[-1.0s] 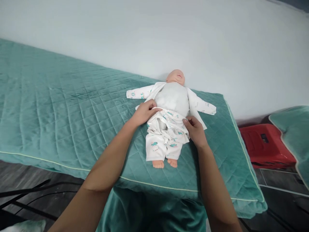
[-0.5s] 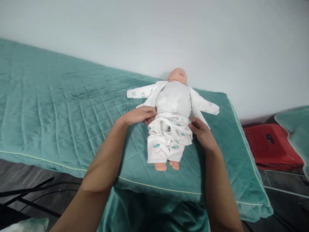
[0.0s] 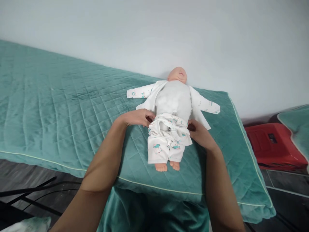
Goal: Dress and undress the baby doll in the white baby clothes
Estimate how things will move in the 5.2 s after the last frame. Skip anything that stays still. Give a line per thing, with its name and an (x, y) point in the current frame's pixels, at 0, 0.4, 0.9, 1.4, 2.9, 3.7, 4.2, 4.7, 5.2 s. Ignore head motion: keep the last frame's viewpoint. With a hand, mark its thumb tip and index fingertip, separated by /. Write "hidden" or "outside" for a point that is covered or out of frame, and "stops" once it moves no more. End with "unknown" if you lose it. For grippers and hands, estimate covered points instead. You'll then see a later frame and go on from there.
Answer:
white printed baby pants: (168, 137) (172, 137) (173, 135) (172, 132) (171, 128) (171, 129) stops
left hand: (150, 128)/(156, 126) (152, 129)/(157, 130) (158, 122)/(156, 123) (157, 111)/(158, 108) (159, 104)/(157, 103) (156, 112)/(161, 110) (156, 111)/(161, 108) (156, 109)/(161, 109) (154, 108)/(158, 109)
right hand: (182, 132)/(185, 128) (182, 127)/(182, 123) (187, 124)/(187, 120) (193, 120)/(195, 117) (189, 109)/(191, 109) (185, 114)/(185, 111) (189, 111)/(190, 109) (188, 111)/(189, 111) (187, 111)/(191, 107)

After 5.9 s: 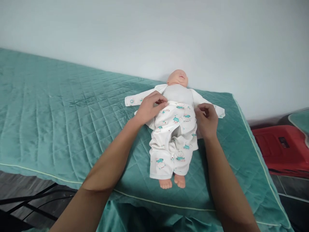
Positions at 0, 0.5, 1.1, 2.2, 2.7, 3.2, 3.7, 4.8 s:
white printed baby pants: (173, 138) (173, 139) (174, 133) (173, 134) (173, 133) stops
left hand: (167, 103)/(167, 103) (169, 105)/(166, 105) (168, 93)/(165, 94) (158, 110)/(158, 106) (157, 105)/(158, 104) (162, 110)/(164, 106) (160, 111)/(165, 105) (164, 109)/(166, 108)
right hand: (195, 110)/(197, 109) (186, 113)/(189, 110) (184, 95)/(189, 102) (191, 116)/(192, 110) (191, 112)/(191, 114) (187, 109)/(187, 107) (183, 113)/(183, 107) (184, 109)/(183, 106)

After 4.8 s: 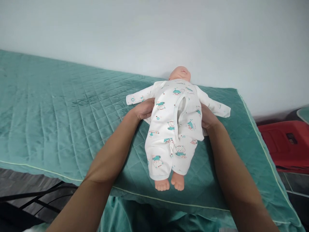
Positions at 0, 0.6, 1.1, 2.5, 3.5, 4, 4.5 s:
left hand: (167, 107)/(168, 105) (168, 109)/(170, 106) (168, 109)/(171, 105) (165, 102)/(167, 98) (162, 91)/(163, 88) (175, 90)/(169, 92) (171, 83)/(170, 84)
right hand: (187, 106)/(186, 103) (191, 102)/(187, 101) (193, 103)/(189, 103) (189, 104)/(188, 106) (196, 96)/(195, 95) (184, 94)/(189, 96) (185, 85)/(188, 88)

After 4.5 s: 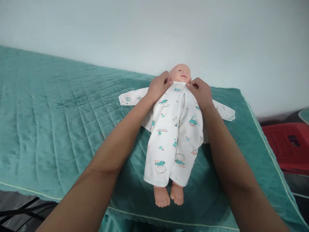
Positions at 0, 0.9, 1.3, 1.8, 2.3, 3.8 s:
white printed baby pants: (174, 133) (177, 146) (183, 175) (173, 160) (177, 150) (177, 150)
left hand: (171, 83)/(170, 84) (149, 181)/(154, 176) (152, 211)/(158, 211) (159, 215)/(167, 217) (153, 137)/(159, 128) (141, 126)/(142, 121)
right hand: (186, 85)/(190, 88) (187, 187)/(189, 181) (203, 214)/(198, 220) (180, 159)/(170, 152) (204, 145)/(193, 138) (221, 135)/(217, 132)

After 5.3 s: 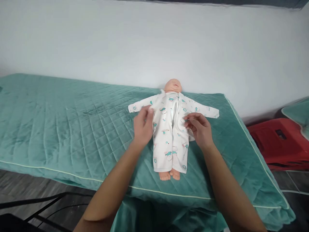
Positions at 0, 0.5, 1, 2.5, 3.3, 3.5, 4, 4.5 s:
left hand: (153, 111)/(158, 109) (167, 91)/(168, 90) (170, 88)/(172, 89) (171, 94)/(175, 91) (171, 93)/(176, 94) (170, 93)/(175, 92) (168, 94)/(173, 95) (172, 102)/(173, 102)
right hand: (190, 118)/(189, 116) (177, 92)/(181, 93) (178, 92)/(178, 94) (173, 98)/(173, 93) (176, 98)/(174, 99) (175, 97)/(173, 101) (174, 98)/(177, 96) (177, 106)/(180, 107)

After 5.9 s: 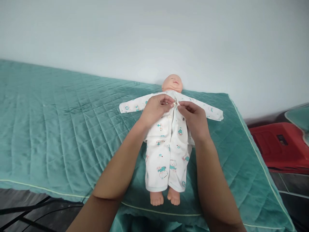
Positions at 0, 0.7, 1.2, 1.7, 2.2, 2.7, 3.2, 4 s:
left hand: (174, 105)/(175, 103) (174, 106)/(173, 101) (169, 109)/(169, 107) (167, 119)/(165, 122) (176, 120)/(174, 120) (174, 119)/(173, 119) (173, 123)/(171, 120) (171, 121)/(170, 119)
right hand: (178, 107)/(177, 105) (169, 114)/(173, 107) (175, 119)/(178, 115) (173, 116)/(184, 126) (175, 113)/(180, 125) (174, 112)/(174, 127) (176, 110)/(173, 121) (170, 119)/(173, 120)

